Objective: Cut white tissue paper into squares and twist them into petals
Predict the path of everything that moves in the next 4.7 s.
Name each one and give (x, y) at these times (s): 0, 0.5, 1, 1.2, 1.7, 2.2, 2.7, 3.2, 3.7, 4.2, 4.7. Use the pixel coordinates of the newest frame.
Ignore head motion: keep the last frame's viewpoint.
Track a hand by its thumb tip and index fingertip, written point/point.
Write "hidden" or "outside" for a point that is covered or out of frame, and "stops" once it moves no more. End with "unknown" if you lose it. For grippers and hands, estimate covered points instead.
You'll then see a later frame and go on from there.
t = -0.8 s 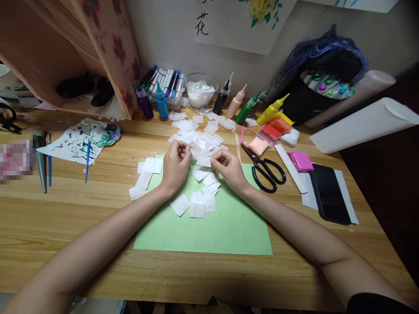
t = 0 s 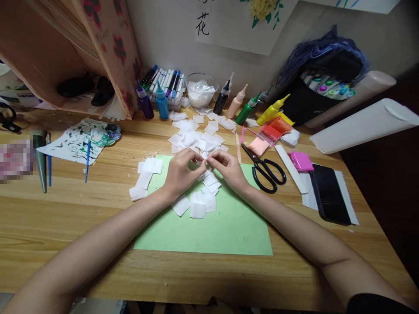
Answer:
white tissue paper square: (206, 161) (206, 162) (206, 160) (207, 161) (205, 160) (205, 158) (207, 159) (216, 150) (207, 160) stops
left hand: (204, 161)/(203, 163) (204, 161)/(203, 164) (205, 161)/(205, 162) (207, 162)/(206, 163) (194, 154)/(193, 158) (202, 156)/(200, 159) (200, 155)/(197, 159) (191, 149)/(189, 154) (205, 157)/(203, 159) (210, 163)/(209, 163) (207, 158)/(202, 163)
right hand: (208, 159)/(209, 161) (206, 160)/(207, 162) (207, 160)/(209, 162) (206, 161)/(209, 163) (212, 159)/(215, 161) (201, 168)/(209, 161) (214, 156)/(216, 163) (222, 147)/(223, 153) (211, 161)/(209, 172) (212, 155)/(213, 172) (207, 160)/(214, 176)

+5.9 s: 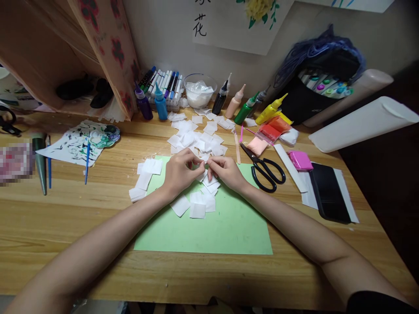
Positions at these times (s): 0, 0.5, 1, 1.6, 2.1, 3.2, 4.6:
white tissue paper square: (206, 161) (205, 163) (205, 162) (208, 159) (204, 159) (193, 153) hidden
white tissue paper square: (200, 175) (200, 175) (200, 175) (200, 175) (200, 175) (200, 175) (202, 163)
left hand: (204, 163)/(202, 167) (203, 162)/(201, 166) (203, 163)/(201, 166) (206, 165)/(210, 155) (199, 153)/(200, 158) (179, 151)/(181, 141) (198, 153)/(197, 167)
right hand: (206, 161)/(209, 176) (204, 165)/(206, 173) (204, 165)/(206, 172) (208, 160)/(207, 164) (208, 159)/(211, 165) (202, 172)/(203, 167) (209, 165)/(207, 166)

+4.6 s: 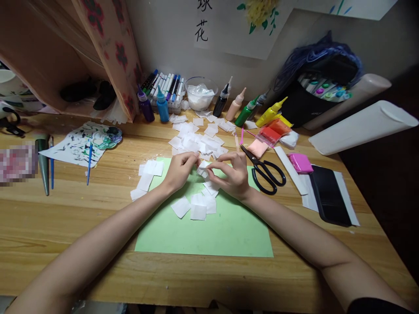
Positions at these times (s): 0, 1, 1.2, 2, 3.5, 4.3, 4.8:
white tissue paper square: (204, 165) (208, 161) (209, 161) (206, 154) (209, 159) (209, 163) (208, 164)
left hand: (199, 155)/(198, 169) (209, 162)/(207, 165) (209, 161)/(207, 165) (194, 148)/(192, 154) (209, 161)/(206, 163) (207, 165)/(205, 166) (206, 166)/(205, 166)
right hand: (210, 167)/(208, 168) (207, 168)/(209, 174) (208, 167)/(209, 174) (222, 153)/(224, 165) (209, 166)/(206, 173) (213, 164)/(214, 176) (209, 167)/(209, 176)

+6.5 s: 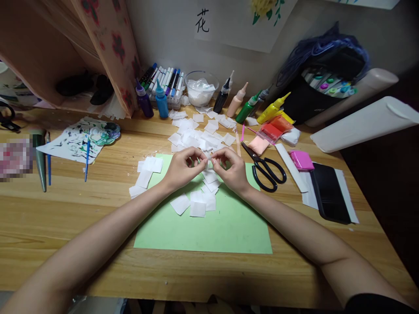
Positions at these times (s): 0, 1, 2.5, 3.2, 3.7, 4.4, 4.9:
white tissue paper square: (209, 161) (210, 162) (209, 163) (199, 151) (202, 153) (204, 154) (208, 155)
left hand: (209, 161)/(206, 162) (209, 161)/(206, 162) (206, 161)/(207, 163) (191, 149)/(191, 151) (196, 150)/(195, 154) (194, 148)/(193, 153) (203, 152)/(202, 143)

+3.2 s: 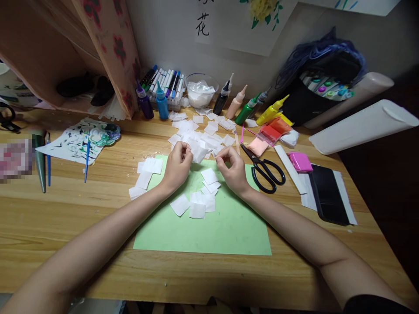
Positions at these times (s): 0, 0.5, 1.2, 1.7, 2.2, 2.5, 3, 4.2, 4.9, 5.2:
white tissue paper square: (199, 153) (202, 154) (203, 155) (208, 157) (215, 154) (207, 157) (206, 159) (205, 160) (206, 161) (205, 157)
left hand: (190, 150)/(191, 152) (196, 151)/(195, 155) (194, 150)/(193, 155) (203, 153)/(202, 145) (188, 145)/(184, 140) (201, 154)/(199, 153) (204, 159)/(201, 164) (203, 160)/(200, 167) (206, 162)/(206, 164) (199, 154)/(199, 160)
right hand: (217, 158)/(219, 161) (205, 162)/(206, 161) (212, 156)/(214, 163) (213, 154)/(215, 162) (218, 150)/(220, 159) (212, 153)/(213, 161) (207, 160)/(208, 164) (206, 162)/(205, 165) (206, 162)/(208, 165) (209, 161)/(213, 164)

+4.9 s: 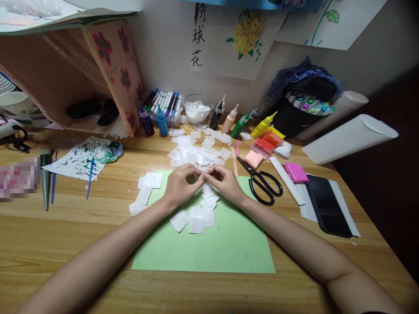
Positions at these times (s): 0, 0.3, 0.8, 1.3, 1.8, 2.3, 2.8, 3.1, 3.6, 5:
white tissue paper square: (208, 190) (208, 190) (208, 190) (208, 190) (208, 188) (207, 171) (208, 171) (208, 171) (206, 173) (197, 172)
left hand: (204, 176)/(204, 178) (198, 168)/(197, 174) (184, 159)/(186, 163) (182, 160)/(181, 151) (190, 167)/(189, 160) (208, 179)/(204, 180) (205, 176)/(204, 177) (205, 175)/(204, 178) (205, 173)/(203, 176) (184, 163)/(184, 168)
right hand: (205, 176)/(207, 179) (207, 175)/(211, 178) (211, 173)/(213, 175) (209, 174)/(212, 170) (212, 186)/(212, 186) (208, 172)/(213, 174) (210, 171)/(214, 174) (210, 170)/(214, 172) (208, 177)/(207, 177) (209, 175)/(209, 173)

